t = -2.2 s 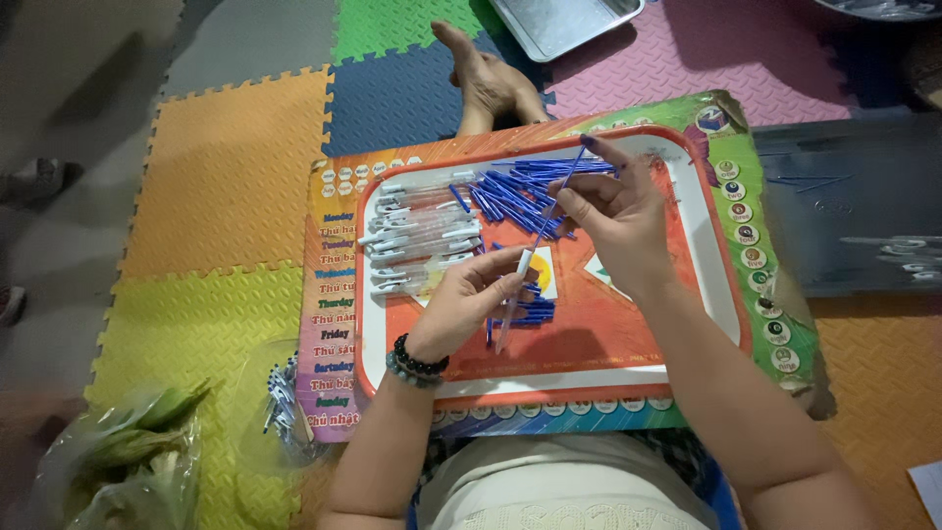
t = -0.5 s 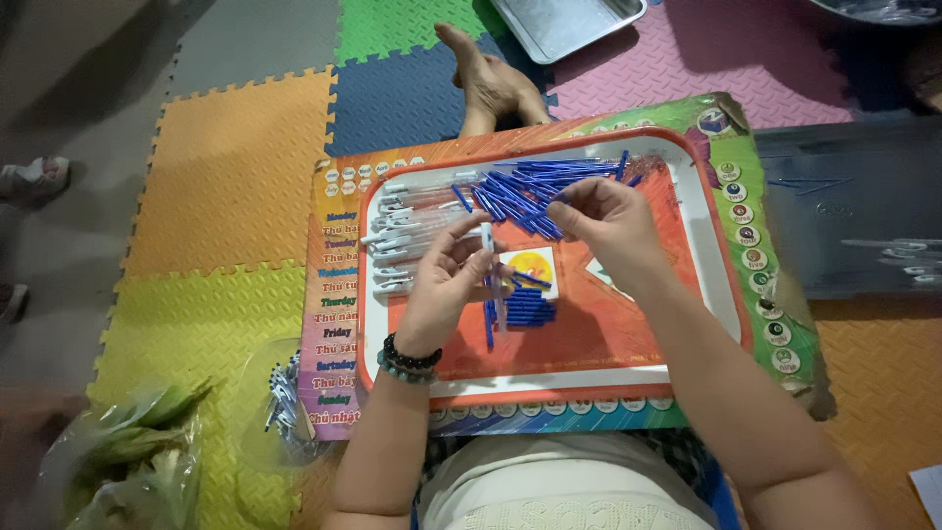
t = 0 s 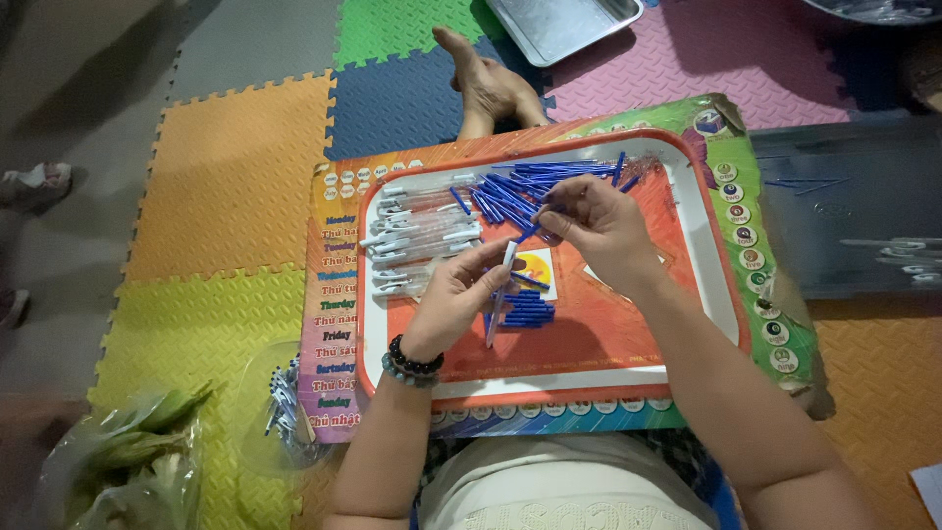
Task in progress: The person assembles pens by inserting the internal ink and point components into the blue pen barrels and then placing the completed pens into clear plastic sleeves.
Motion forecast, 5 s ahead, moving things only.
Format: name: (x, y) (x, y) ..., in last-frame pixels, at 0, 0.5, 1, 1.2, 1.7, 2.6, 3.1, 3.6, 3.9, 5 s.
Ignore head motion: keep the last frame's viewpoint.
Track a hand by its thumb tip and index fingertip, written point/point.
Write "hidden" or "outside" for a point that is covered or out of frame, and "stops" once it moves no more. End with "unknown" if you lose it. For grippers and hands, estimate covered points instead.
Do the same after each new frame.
clear pen barrel with white clip: (500, 291) (503, 298) (502, 300) (504, 281) (512, 266) (350, 263) hidden hidden hidden hidden
clear pen barrel with white clip: hidden hidden hidden hidden hidden hidden hidden (422, 287) (422, 287) (480, 227)
left hand: (505, 267)/(512, 240) (511, 275)/(522, 253) (507, 274)/(518, 253) (505, 267)/(519, 252) (504, 273)/(515, 256) (361, 272)/(340, 238) (290, 421)/(294, 411) (269, 319)/(252, 303) (398, 304)/(406, 283) (459, 237)/(472, 221)
right hand: (545, 217)/(550, 197) (540, 231)/(547, 197) (533, 237)/(533, 228) (538, 223)/(537, 216) (543, 218)/(542, 215) (611, 186)/(606, 179) (587, 200)/(597, 203) (595, 210)/(596, 209) (596, 209)/(600, 202) (577, 227)/(582, 194)

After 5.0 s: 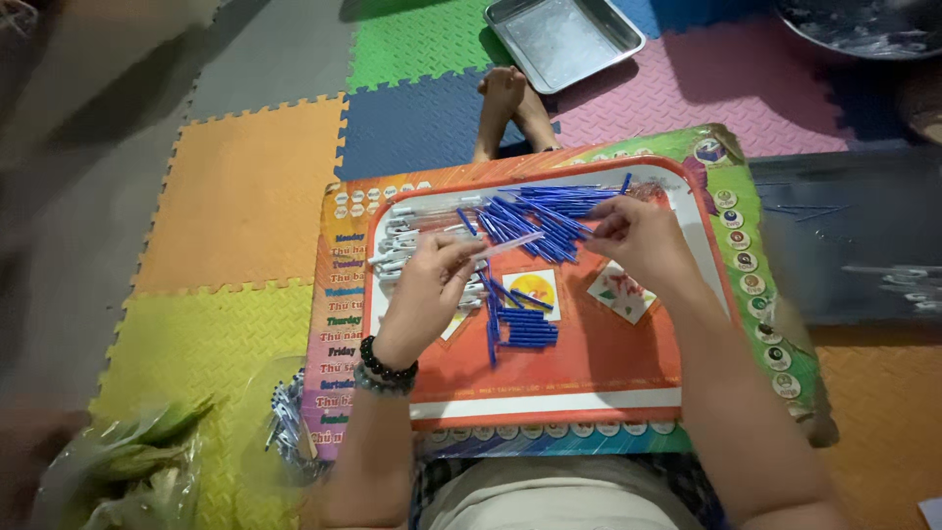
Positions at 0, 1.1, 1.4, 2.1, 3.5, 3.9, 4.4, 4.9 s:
clear pen barrel with white clip: (493, 250) (509, 298) (490, 276) (499, 296) (503, 294) (519, 312) (519, 313) (518, 304)
thin blue ink refill: hidden hidden (567, 243) (554, 229) hidden hidden hidden hidden
short blue pen tube: hidden hidden hidden hidden (538, 258) (548, 240) (545, 249) (543, 251)
left hand: (472, 260)/(485, 244) (529, 290)/(525, 262) (498, 268)/(493, 241) (509, 282)/(506, 253) (510, 283)/(505, 248) (529, 303)/(528, 267) stops
right hand: (587, 252)/(591, 219) (539, 255)/(539, 248) (563, 245)/(564, 240) (550, 223)/(555, 216) (538, 268)/(533, 244) (554, 239)/(559, 204) (548, 240)/(551, 220) (551, 239)/(551, 233)

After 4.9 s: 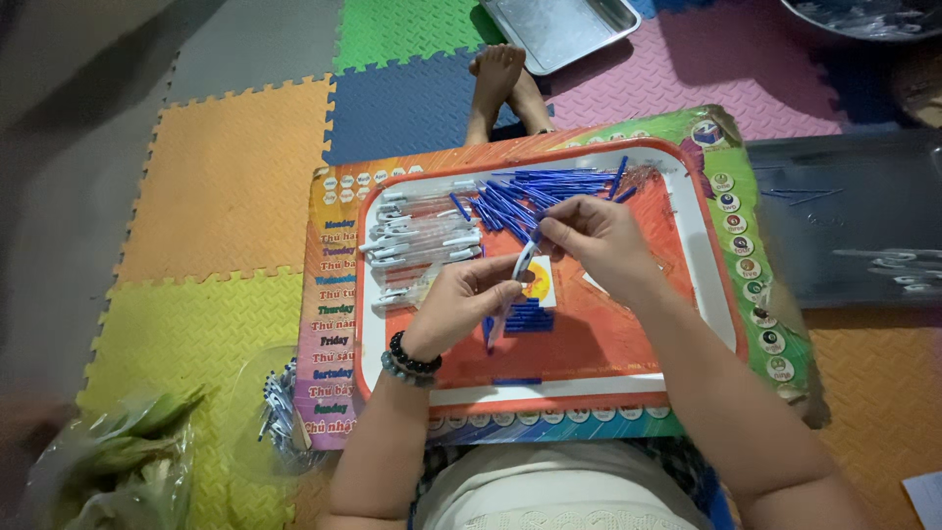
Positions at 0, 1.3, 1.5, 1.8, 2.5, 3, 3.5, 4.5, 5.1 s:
clear pen barrel with white clip: (511, 290) (519, 277) (520, 277) (520, 276) (490, 253) (252, 267) (274, 403) hidden hidden
left hand: (518, 287)/(525, 255) (513, 293)/(523, 274) (513, 294)/(524, 278) (514, 297)/(523, 279) (500, 265)/(501, 246) (290, 284)/(268, 277) (280, 421)/(280, 429) (425, 300)/(429, 291) (441, 295)/(442, 276)
right hand: (544, 223)/(543, 217) (551, 224)/(547, 221) (551, 225)/(543, 222) (549, 223)/(546, 227) (645, 201)/(654, 192) (670, 220)/(683, 219) (692, 211)/(695, 214) (567, 225)/(561, 216) (567, 214)/(576, 197)

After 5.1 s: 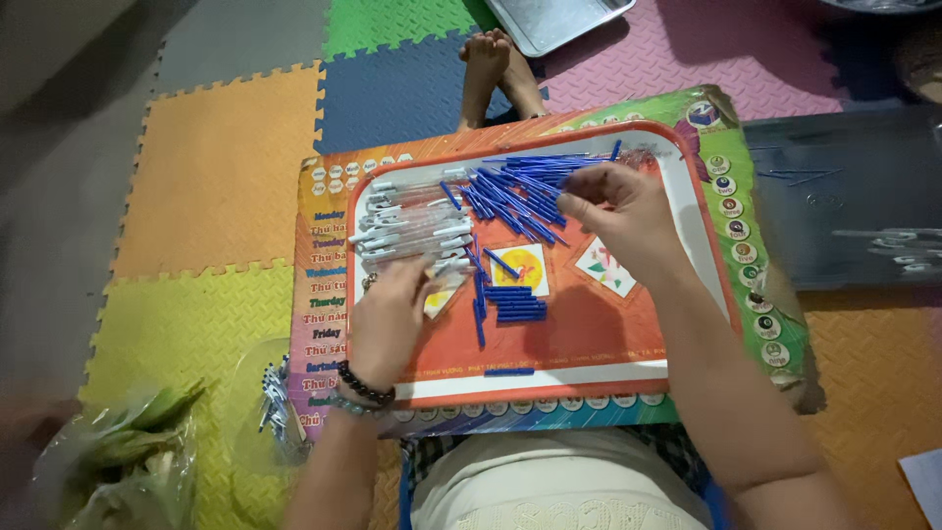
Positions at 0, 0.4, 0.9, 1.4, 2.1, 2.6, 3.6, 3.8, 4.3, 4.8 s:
clear pen barrel with white clip: (427, 275) (515, 265) (502, 268) (474, 254) (505, 280) (505, 281) (483, 260) (487, 264) (509, 285) (510, 283)
thin blue ink refill: hidden hidden hidden (510, 211) (543, 183) (549, 177) hidden hidden hidden hidden
short blue pen tube: hidden hidden hidden hidden hidden hidden (500, 263) (519, 241) (535, 204) (530, 214)
left hand: (432, 284)/(434, 265) (526, 258)/(519, 229) (520, 260)/(512, 235) (481, 239)/(462, 200) (515, 271)/(511, 228) (516, 274)/(514, 232) (486, 247)/(472, 210) (491, 251)/(481, 214) (520, 277)/(519, 240) (518, 277)/(520, 240)
right hand: (558, 199)/(568, 181) (554, 194)/(566, 181) (529, 215)/(540, 201) (511, 222)/(503, 218) (538, 188)/(545, 173) (544, 186)/(546, 175) (503, 269)/(506, 257) (524, 248)/(522, 244) (537, 206)/(541, 163) (538, 207)/(541, 181)

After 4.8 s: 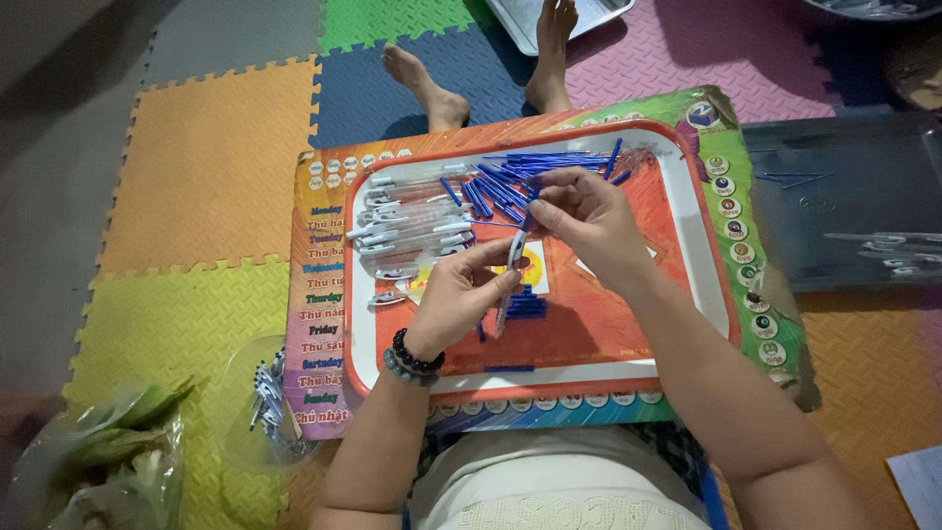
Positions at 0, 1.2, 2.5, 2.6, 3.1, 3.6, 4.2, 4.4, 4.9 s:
clear pen barrel with white clip: (509, 280) (510, 255) (481, 234) (479, 234) (466, 223) (113, 345) hidden hidden hidden
left hand: (517, 273)/(519, 237) (507, 268)/(513, 252) (482, 246)/(484, 228) (482, 245)/(482, 227) (473, 233)/(467, 218) (147, 349)/(118, 345) (231, 335)/(218, 322) (365, 314)/(366, 301) (406, 296)/(399, 274)
right hand: (538, 204)/(542, 178) (545, 192)/(542, 198) (655, 140)/(659, 130) (646, 165)/(650, 159) (598, 208)/(604, 198) (603, 198)/(611, 193) (599, 193)/(594, 178) (600, 191)/(593, 179) (566, 201)/(570, 184)

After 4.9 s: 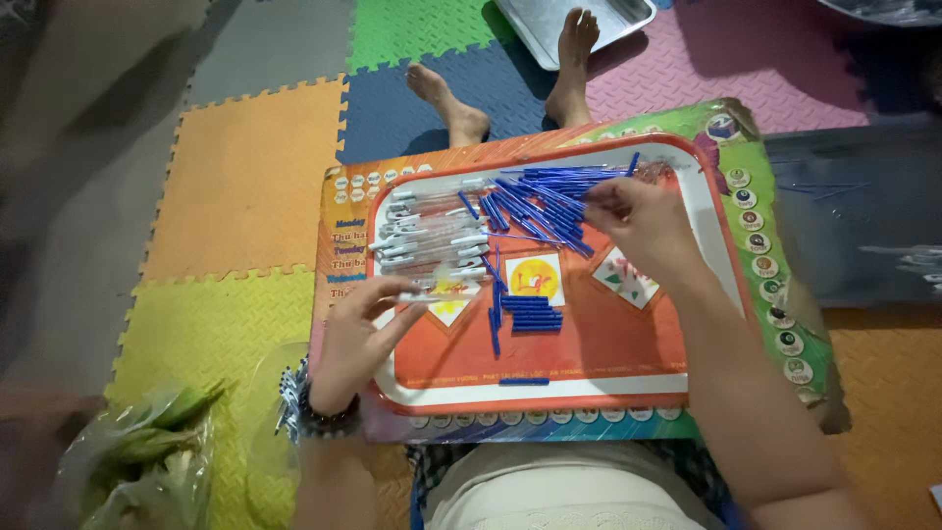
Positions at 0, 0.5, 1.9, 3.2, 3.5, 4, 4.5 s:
clear pen barrel with white clip: (427, 297) (515, 286) (505, 315) (488, 293) (507, 305) stops
short blue pen tube: hidden hidden hidden (529, 237) (548, 212) (536, 225) (538, 241)
left hand: (427, 309)/(420, 287) (535, 267)/(538, 243) (519, 277)/(528, 246) (493, 258)/(499, 229) (516, 269)/(526, 248) (517, 271)/(528, 253) (520, 276)/(533, 260)
right hand: (586, 216)/(589, 198) (543, 232)/(551, 217) (558, 208)/(583, 153) (531, 245)/(525, 229) (549, 212)/(560, 180) (541, 227)/(548, 200) (540, 231)/(545, 216)

